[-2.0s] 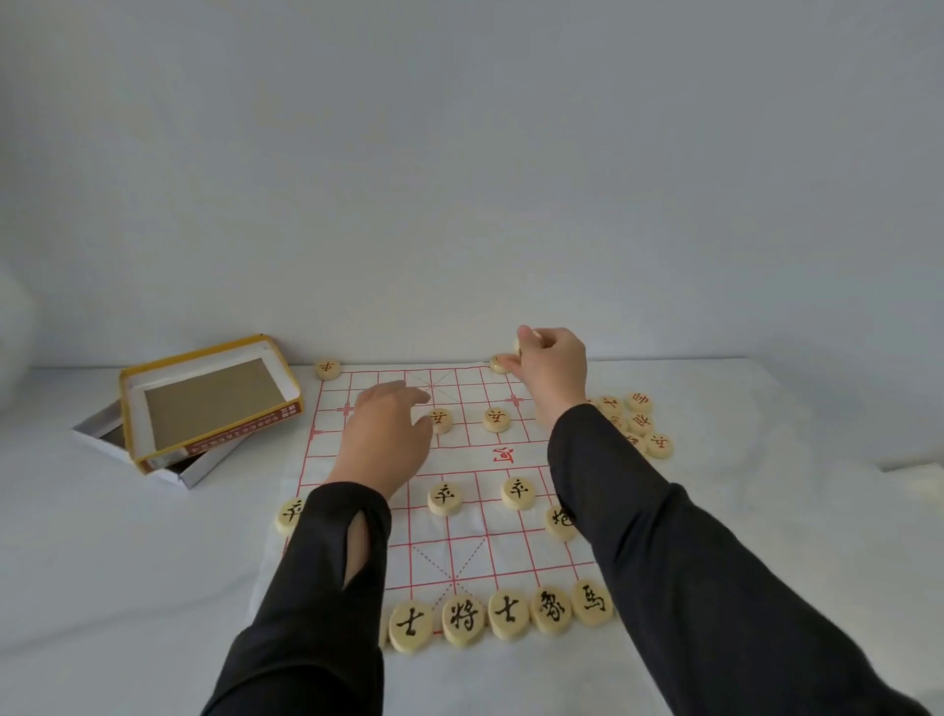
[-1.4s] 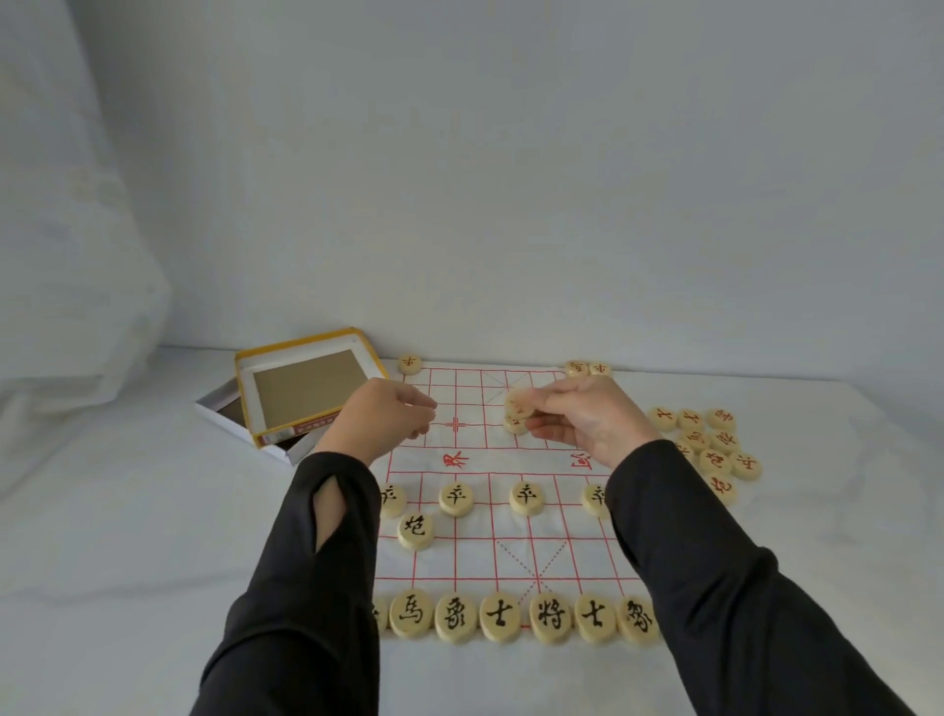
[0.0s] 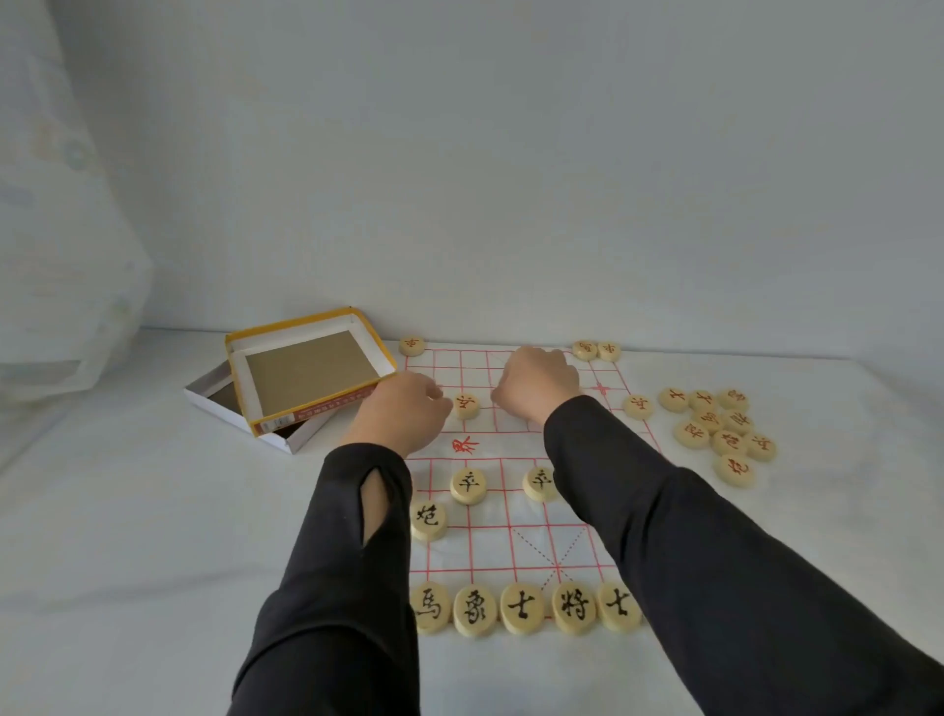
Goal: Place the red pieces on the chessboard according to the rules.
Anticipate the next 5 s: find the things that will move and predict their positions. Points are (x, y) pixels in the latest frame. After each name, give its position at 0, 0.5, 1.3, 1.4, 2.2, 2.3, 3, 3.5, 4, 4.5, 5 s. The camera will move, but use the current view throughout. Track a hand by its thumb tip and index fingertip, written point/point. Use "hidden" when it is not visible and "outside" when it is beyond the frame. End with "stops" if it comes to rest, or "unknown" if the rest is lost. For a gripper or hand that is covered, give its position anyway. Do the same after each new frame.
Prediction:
round wooden red general piece: (733, 400) (733, 400) (733, 400) (733, 400) (738, 398) (741, 390) (563, 349) (508, 350) (507, 352) (514, 353) (516, 348)
left hand: (444, 391)/(440, 388) (530, 396)/(532, 385) (576, 396)/(579, 378) (579, 398)/(581, 380) (573, 402)/(575, 385) (563, 395)/(565, 379) (497, 369)/(505, 355) stops
right hand: (504, 379)/(512, 380) (641, 383)/(629, 394) (806, 417)/(776, 395) (804, 412)/(779, 401) (735, 395)/(752, 395) (739, 386)/(758, 389) (567, 344)/(565, 325) (539, 334)/(513, 318) (514, 355)/(496, 344) (511, 354)/(517, 347) (520, 345)/(523, 333)

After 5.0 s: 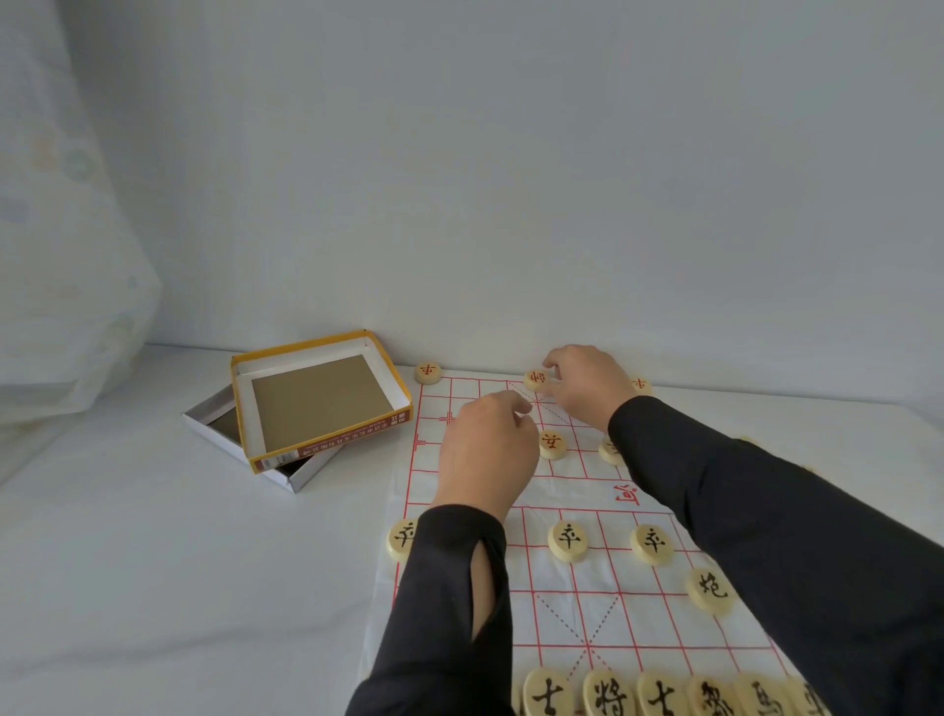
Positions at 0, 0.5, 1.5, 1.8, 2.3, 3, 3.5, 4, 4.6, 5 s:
round wooden red cannon piece: (785, 531) (785, 531) (785, 531) (781, 533) (777, 532) (760, 444) (671, 411) (640, 427) stops
left hand: (515, 405)/(528, 389) (576, 440)/(577, 423) (689, 507)/(682, 449) (698, 510)/(689, 455) (655, 494)/(644, 443) (616, 465)/(603, 423) (625, 457)/(612, 418) (615, 455)/(602, 417) (622, 457)/(608, 419) (630, 463)/(620, 425)
right hand: (543, 378)/(545, 364) (629, 422)/(621, 401) (853, 496)/(803, 469) (799, 531)/(806, 521) (779, 531)/(807, 502) (754, 448)/(754, 448) (700, 397)/(670, 391) (639, 408)/(619, 417) (635, 432)/(623, 414) (649, 411)/(643, 382)

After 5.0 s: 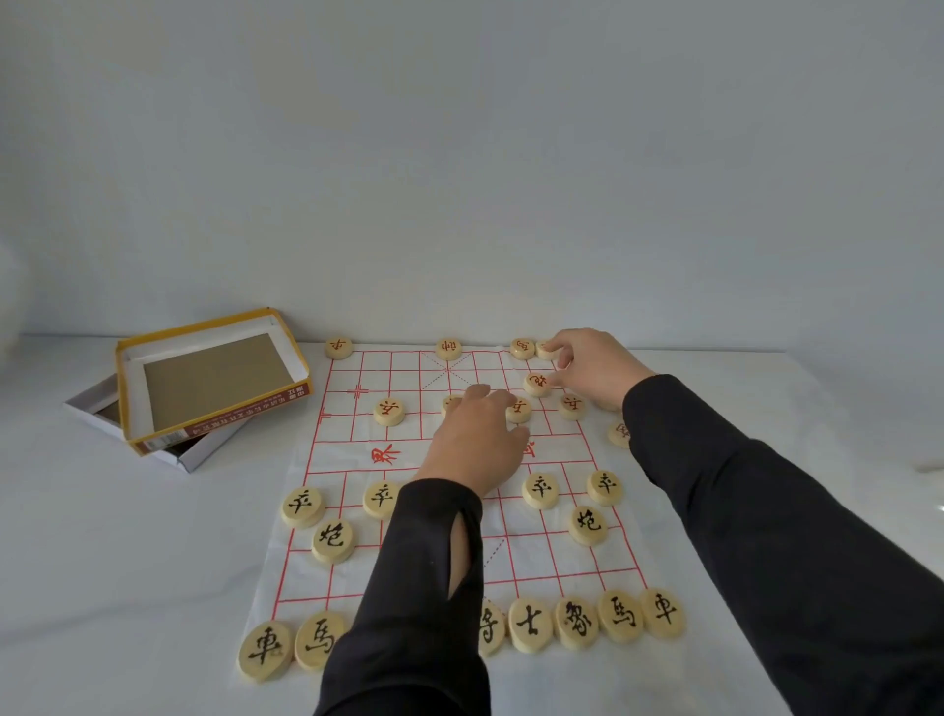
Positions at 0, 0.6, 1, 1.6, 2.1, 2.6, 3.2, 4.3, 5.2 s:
round wooden red elephant piece: hidden (661, 435) (640, 425) (608, 410) (581, 398) (506, 390) (564, 359) (498, 347) (499, 348)
left hand: (520, 419)/(515, 384) (551, 444)/(552, 378) (537, 462)/(534, 393) (500, 456)/(491, 386) (465, 435)/(462, 370) (434, 428)/(424, 374) (454, 424)/(446, 374) (460, 419)/(451, 368) (547, 462)/(552, 402)
right hand: (547, 370)/(544, 344) (674, 441)/(658, 412) (663, 451)/(637, 415) (606, 430)/(638, 425) (568, 393)/(584, 375) (499, 396)/(497, 369) (557, 370)/(559, 349) (504, 333)/(500, 317) (683, 443)/(700, 410)

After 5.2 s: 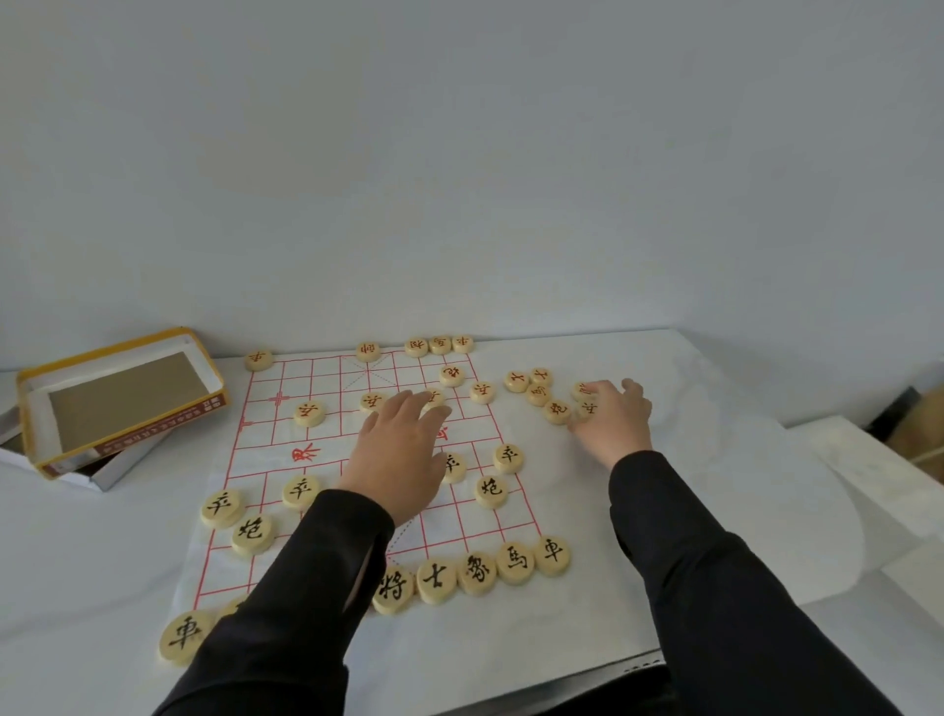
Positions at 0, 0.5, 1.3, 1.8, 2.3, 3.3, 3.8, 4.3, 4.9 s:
round wooden red cannon piece: (558, 412) (554, 409) (381, 374) (266, 381) (275, 391) stops
left hand: (449, 440)/(452, 387) (435, 436)/(439, 385) (257, 405)/(254, 372) (239, 414)/(239, 386) (230, 415)/(231, 386) (320, 419)/(321, 386) (418, 414)/(414, 366) (418, 405)/(418, 365) (406, 414)/(405, 377)
right hand: (575, 413)/(589, 383) (544, 409)/(566, 400) (394, 389)/(391, 359) (282, 379)/(283, 369) (283, 381)/(291, 374) (385, 367)/(372, 369) (489, 375)/(483, 361) (548, 375)/(563, 357) (534, 406)/(544, 405)

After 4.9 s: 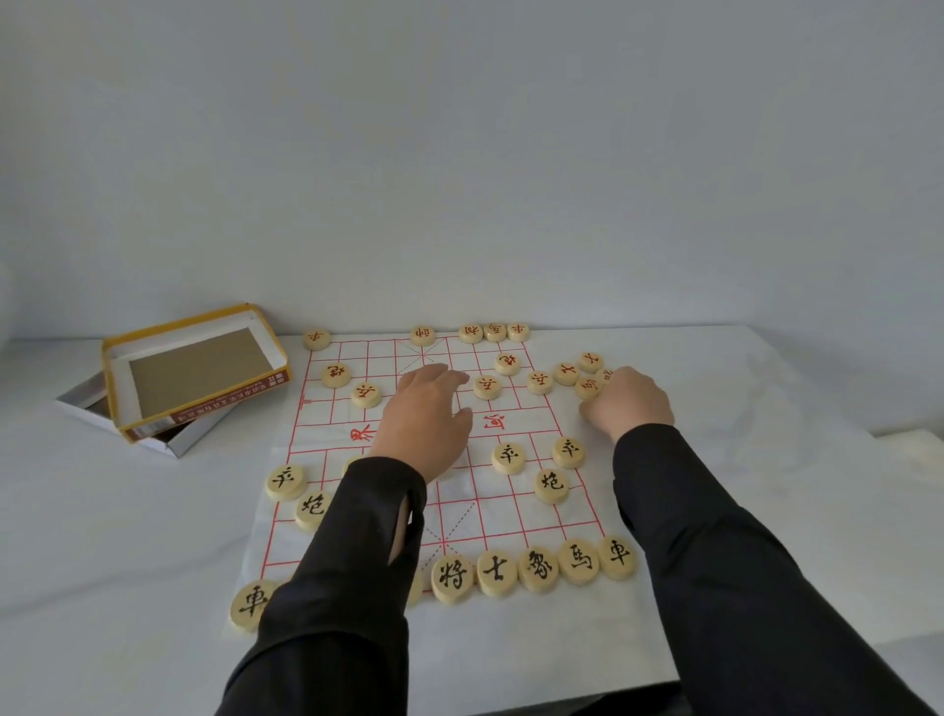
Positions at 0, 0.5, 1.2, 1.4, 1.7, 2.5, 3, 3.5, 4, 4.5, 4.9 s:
round wooden red soldier piece: hidden (464, 354) (311, 382) (303, 400) stops
yellow-edged cardboard box lid: (195, 372) (195, 372) (162, 358) (151, 358) (153, 356) (156, 358) stops
white cardboard box base: (147, 415) (153, 407) (161, 397) (159, 401) (160, 401) (170, 408) stops
left hand: (465, 399)/(464, 362) (346, 392)/(353, 361) (209, 413)/(219, 384) (194, 409)/(200, 385) (226, 401)/(225, 369) (260, 396)/(263, 361) (419, 404)/(413, 373) (484, 409)/(486, 375) (494, 407)/(493, 374) stops
right hand: (595, 399)/(605, 399) (452, 353)/(465, 335) (297, 369)/(313, 366) (285, 379)/(314, 374) (295, 366)/(306, 365) (316, 379)/(315, 362) (466, 383)/(462, 359) (605, 368)/(598, 342) (614, 386)/(612, 342) (573, 388)/(580, 364) (645, 336)/(647, 341)

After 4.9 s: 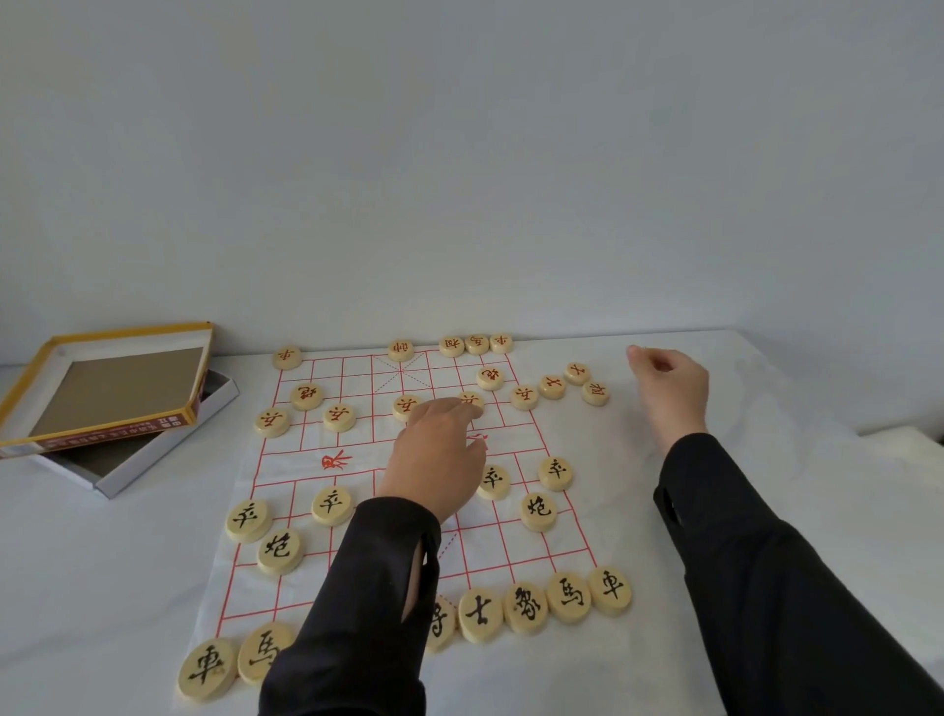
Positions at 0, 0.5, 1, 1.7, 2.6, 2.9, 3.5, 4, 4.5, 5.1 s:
round wooden red-character piece: (584, 393) (595, 386) (559, 370) (597, 335) (590, 350) (575, 354) (418, 355) (355, 374) (363, 361) (357, 345)
round wooden red-character piece: (594, 393) hidden hidden (587, 339) (584, 359) (570, 362) (413, 364) (353, 383) (355, 374) (356, 373)
round wooden red-character piece: (552, 385) (552, 385) (562, 369) (576, 343) (579, 366) (566, 368) (403, 373) (343, 390) (339, 384) (337, 385)
round wooden red-character piece: (577, 372) (577, 372) (577, 372) (577, 372) (575, 375) (564, 376) (401, 381) (344, 398) (338, 394) (336, 396)
left hand: (480, 428)/(481, 392) (483, 432)/(484, 398) (487, 431)/(491, 396) (496, 435)/(500, 404) (496, 432)/(499, 399) (496, 432)/(499, 399) (322, 415)/(326, 385) (289, 402)/(293, 372) (279, 402)/(287, 374) (289, 407)/(299, 380)
right hand: (633, 346)/(635, 351) (582, 389)/(590, 372) (548, 384)/(546, 356) (572, 346)/(577, 327) (571, 375)/(578, 350) (560, 380)/(566, 357) (399, 385)/(402, 353) (348, 397)/(339, 372) (351, 389)/(351, 356) (346, 359)/(345, 339)

